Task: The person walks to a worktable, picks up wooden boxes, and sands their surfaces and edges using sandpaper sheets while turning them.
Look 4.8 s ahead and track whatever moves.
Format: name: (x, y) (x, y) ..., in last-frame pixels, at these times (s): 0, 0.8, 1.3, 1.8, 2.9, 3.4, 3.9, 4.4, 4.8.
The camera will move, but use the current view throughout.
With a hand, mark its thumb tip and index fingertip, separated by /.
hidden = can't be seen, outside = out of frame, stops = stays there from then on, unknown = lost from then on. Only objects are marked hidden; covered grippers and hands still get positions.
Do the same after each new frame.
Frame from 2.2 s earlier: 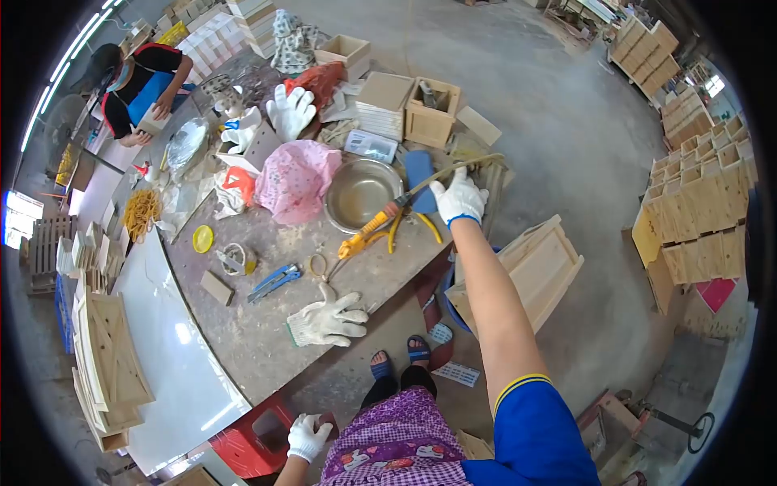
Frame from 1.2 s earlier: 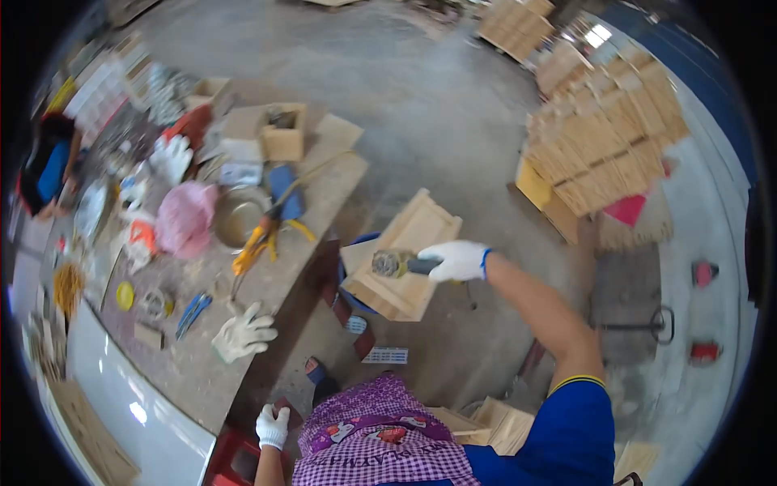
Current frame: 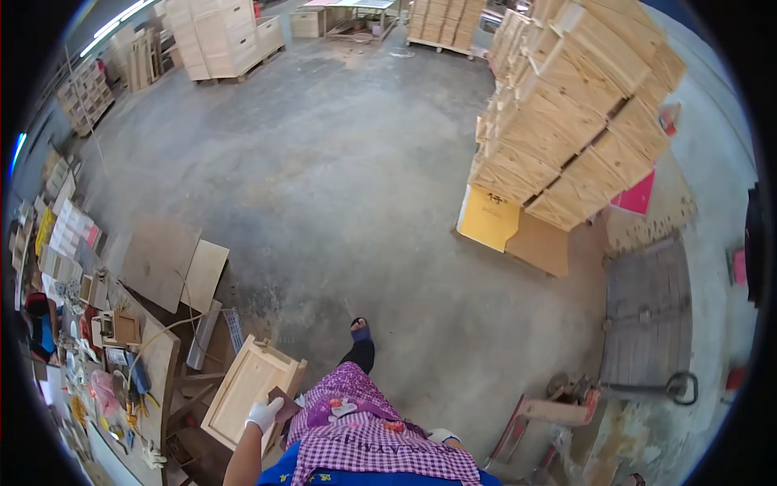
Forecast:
handheld power sander: hidden (429, 171) (406, 91) (393, 62) outside outside outside outside hidden
red sandpaper sheet with blue-printed back: (283, 405) (314, 165) (307, 130) (328, 50) (330, 19) (340, 12) (353, 15) (360, 18) (370, 17)
left hand: (281, 400)/(276, 403) (318, 156)/(309, 167) (306, 120)/(299, 130) (329, 45)/(322, 51) (329, 17)/(325, 21) (339, 11)/(338, 13) (351, 15)/(351, 16) (360, 16)/(361, 20) (370, 15)/(370, 19)
right hand: (422, 442)/(425, 440) (431, 185)/(438, 195) (411, 101)/(417, 107) (399, 71)/(402, 76) outside outside (367, 3)/(366, 1) (363, 21)/(361, 25) (364, 35)/(363, 38)

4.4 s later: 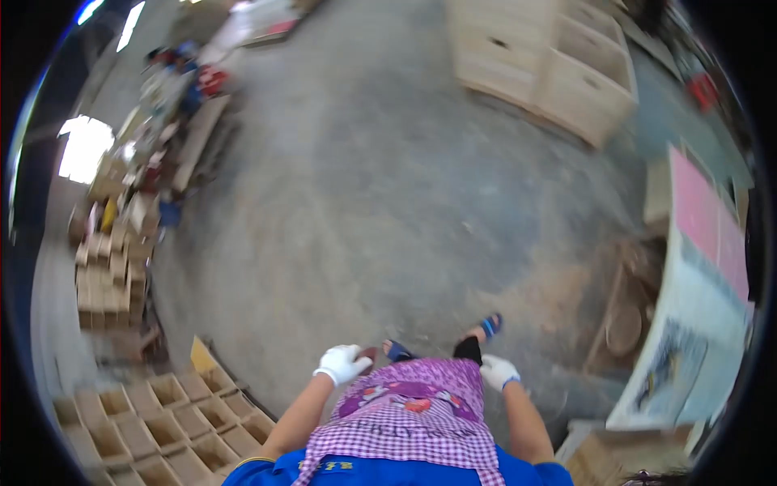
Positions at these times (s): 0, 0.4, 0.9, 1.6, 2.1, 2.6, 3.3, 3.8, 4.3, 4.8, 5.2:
red sandpaper sheet with blue-printed back: (367, 357) (257, 362) (173, 318) (124, 300) (109, 287) (108, 258) (109, 221) (121, 209) (122, 201) (122, 172) (116, 159)
tapered wooden box with X-brace: hidden hidden (140, 211) (140, 211) (140, 211) (140, 211) (140, 211) (137, 210) (136, 211) (111, 196) (103, 180)
left hand: (369, 361)/(358, 357) (254, 363)/(258, 359) (173, 320)/(175, 319) (116, 300)/(116, 300) (108, 282)/(106, 281) (107, 262)/(107, 261) (109, 229)/(111, 229) (130, 202)/(132, 205) (131, 205)/(131, 207) (106, 194)/(107, 198) (92, 183)/(92, 183)
right hand: (480, 367)/(484, 356) (410, 354)/(419, 348) (255, 270)/(263, 264) (130, 300)/(135, 300) (114, 281)/(111, 289) (109, 257)/(112, 260) (108, 221)/(110, 221) (119, 211)/(121, 211) (119, 202)/(121, 202) (121, 174)/(122, 174) (115, 163)/(117, 164)

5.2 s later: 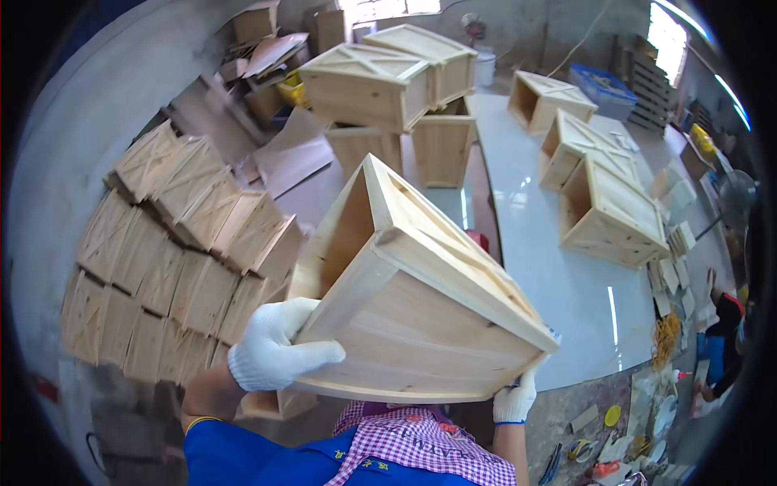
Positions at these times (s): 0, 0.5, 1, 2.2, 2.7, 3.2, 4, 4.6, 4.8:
red sandpaper sheet with blue-printed back: (549, 340) (600, 389) (628, 407) (581, 433) (536, 384) (516, 336) (521, 377) (544, 356) (596, 406)
tapered wooden box with X-brace: (407, 292) (545, 279) (590, 305) (580, 325) (592, 329) (592, 329) (592, 329) (582, 337) (582, 335)
left hand: (340, 354)/(338, 324) (512, 304)/(523, 274) (583, 317)/(585, 297) (487, 339)/(489, 332) (463, 329)/(488, 317) (515, 315)/(524, 308) (508, 372)/(526, 366) (584, 303)/(601, 278) (584, 304)/(602, 279)
right hand: (533, 364)/(526, 355) (588, 393)/(586, 384) (618, 410)/(619, 403) (574, 437)/(578, 430) (531, 395)/(536, 381) (530, 370)/(546, 381) (504, 369)/(546, 359) (537, 345)/(550, 334) (601, 390)/(600, 392)

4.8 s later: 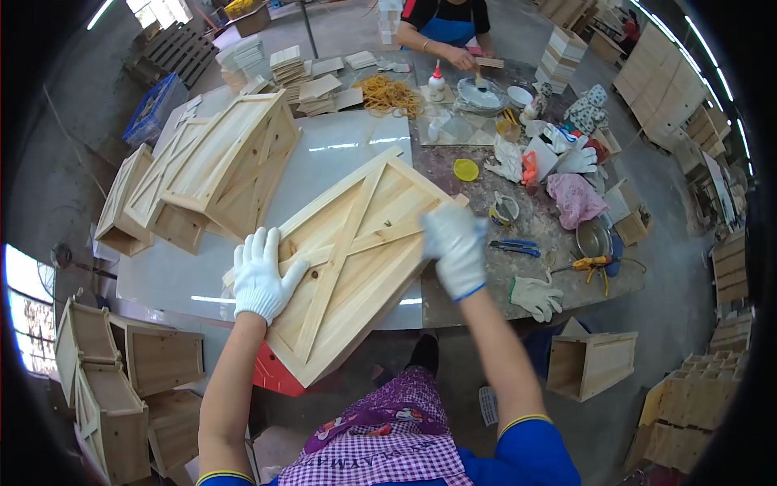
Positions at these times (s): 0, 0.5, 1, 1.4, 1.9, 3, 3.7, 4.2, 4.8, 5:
red sandpaper sheet with blue-printed back: (449, 233) (474, 203) (489, 200) (496, 196) (427, 250) (385, 314) (388, 315) (354, 346) (281, 295) (308, 362)
tapered wooden box with X-brace: (346, 260) (346, 254) (352, 245) (352, 244) (339, 258) (333, 273) (333, 271) (330, 272) (332, 277) (335, 269)
left hand: (302, 263)/(273, 230) (308, 271)/(280, 231) (301, 270)/(278, 223) (304, 273)/(275, 225) (306, 265)/(274, 227) (308, 265)/(274, 236) (310, 264)/(277, 234) (286, 260)/(265, 234) (252, 256)/(245, 252) (249, 256)/(247, 250)
right hand: (428, 227)/(431, 226) (473, 203)/(466, 180) (497, 209)/(484, 186) (498, 202)/(489, 182) (412, 252)/(404, 250) (376, 316)/(356, 301) (369, 334)/(348, 320) (341, 355)/(315, 335) (286, 308)/(263, 291) (316, 377)/(300, 369)

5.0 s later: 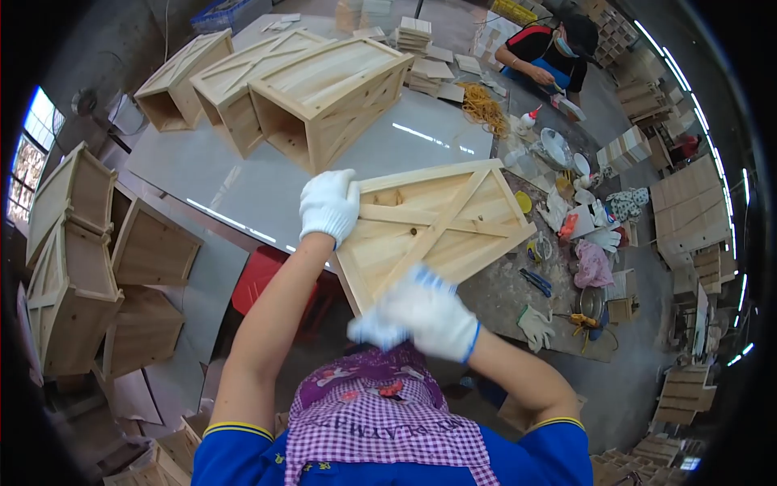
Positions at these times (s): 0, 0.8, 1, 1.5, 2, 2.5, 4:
red sandpaper sheet with blue-printed back: (398, 309) (544, 194) (479, 221) (501, 200) (484, 212) (466, 218) (472, 256)
right hand: (400, 325)/(386, 313) (533, 209)/(521, 197) (474, 241)/(458, 233) (492, 201)/(482, 195) (484, 215)/(467, 206) (480, 209)/(463, 200) (468, 251)/(459, 251)

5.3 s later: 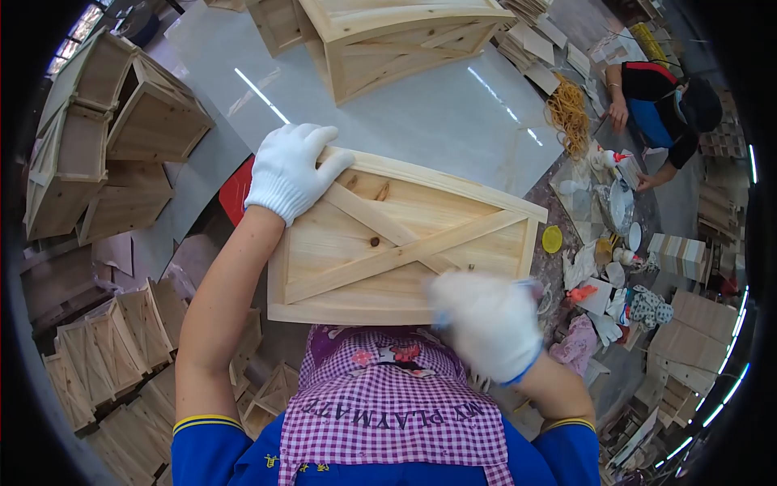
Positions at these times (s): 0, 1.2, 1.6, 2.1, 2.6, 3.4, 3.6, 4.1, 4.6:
red sandpaper sheet with blue-printed back: (480, 304) (572, 240) (515, 262) (317, 316) (248, 342) (482, 278) (433, 225) (482, 241) (397, 203)
tapered wooden box with X-brace: (398, 243) (411, 248) (399, 249) (367, 254) (357, 252) (350, 247) (358, 248) stops
left hand: (345, 154)/(329, 134) (350, 155)/(331, 136) (345, 161)/(333, 137) (343, 169)/(337, 143) (341, 168)/(338, 144) (320, 139)/(319, 110) (315, 134)/(319, 108) (308, 131)/(326, 111) (312, 133)/(332, 116)
right hand: (452, 310)/(432, 292) (541, 240)/(538, 220) (495, 267)/(503, 241) (315, 323)/(317, 286) (232, 354)/(216, 328) (427, 274)/(424, 239) (398, 257)/(377, 223) (444, 255)/(430, 222) (377, 217)/(371, 182)

